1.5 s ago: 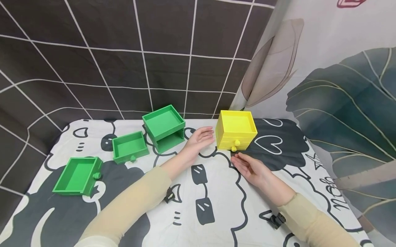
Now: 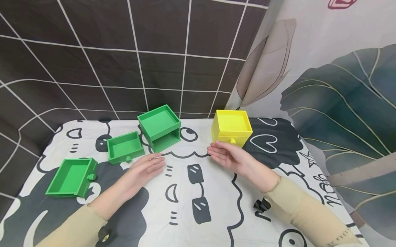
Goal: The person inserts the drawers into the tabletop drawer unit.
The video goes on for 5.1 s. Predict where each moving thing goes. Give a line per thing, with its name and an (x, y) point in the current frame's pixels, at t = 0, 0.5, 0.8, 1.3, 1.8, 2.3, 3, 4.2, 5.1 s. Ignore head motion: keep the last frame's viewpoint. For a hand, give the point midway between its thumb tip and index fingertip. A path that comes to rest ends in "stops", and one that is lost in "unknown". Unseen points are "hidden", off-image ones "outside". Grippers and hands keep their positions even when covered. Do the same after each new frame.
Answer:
left hand: (161, 158) (143, 164) (136, 166) (127, 167) (128, 163) (129, 160) (128, 160) (129, 159) (126, 158)
right hand: (216, 144) (205, 135) (199, 131) (192, 124) (185, 117) (178, 113) (170, 108) (173, 110) (180, 114)

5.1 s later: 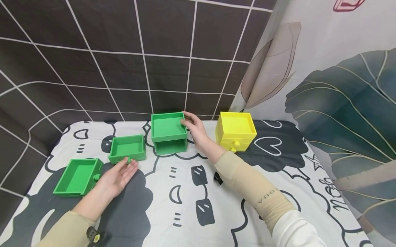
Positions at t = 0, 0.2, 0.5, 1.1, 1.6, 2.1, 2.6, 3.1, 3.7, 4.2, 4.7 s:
green drawer with knob: (127, 148) (127, 150) (128, 152) (135, 157) (140, 163) (153, 163) (162, 159) (166, 156) (168, 156) (168, 154) (169, 152)
left hand: (131, 159) (130, 160) (130, 163) (138, 170) (142, 178) (155, 179) (164, 174) (168, 172) (170, 169) (171, 167) (172, 164)

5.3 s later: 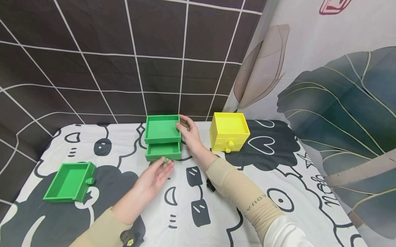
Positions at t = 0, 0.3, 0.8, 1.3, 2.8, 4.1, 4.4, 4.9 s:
left hand: (167, 159) (167, 154) (167, 148) (167, 147) (163, 158) (139, 176) (131, 176) (116, 176)

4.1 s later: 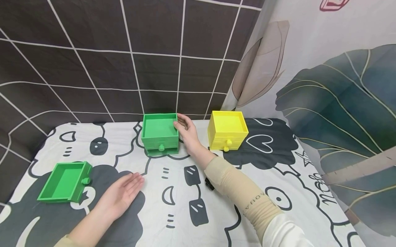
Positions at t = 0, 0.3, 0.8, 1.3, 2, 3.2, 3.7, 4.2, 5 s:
green drawer with knob: (66, 182) (66, 182) (66, 182) (66, 182) (66, 182) (63, 182) (63, 182) (71, 179) (89, 176)
left hand: (136, 175) (127, 176) (112, 176) (102, 177) (93, 177) (84, 177) (82, 179) (89, 179) (107, 180)

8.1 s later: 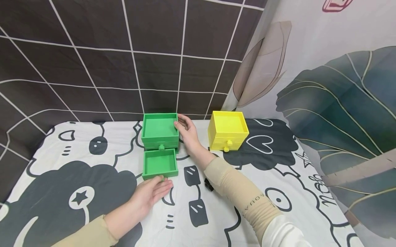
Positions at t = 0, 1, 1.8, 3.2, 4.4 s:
green drawer with knob: (160, 163) (162, 163) (162, 160) (161, 155) (161, 152)
left hand: (167, 178) (168, 177) (168, 173) (168, 160) (167, 153)

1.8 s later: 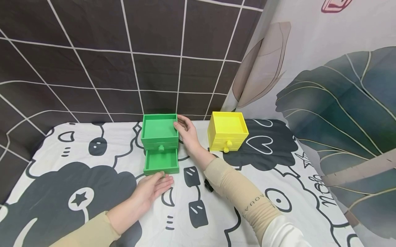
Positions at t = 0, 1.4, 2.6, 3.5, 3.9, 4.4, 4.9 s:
green drawer with knob: (161, 161) (161, 156) (161, 152) stops
left hand: (168, 174) (167, 161) (167, 154) (166, 156) (159, 160) (144, 162) (132, 155)
right hand: (178, 119) (178, 119) (178, 119) (178, 119) (178, 119) (179, 122) (185, 132)

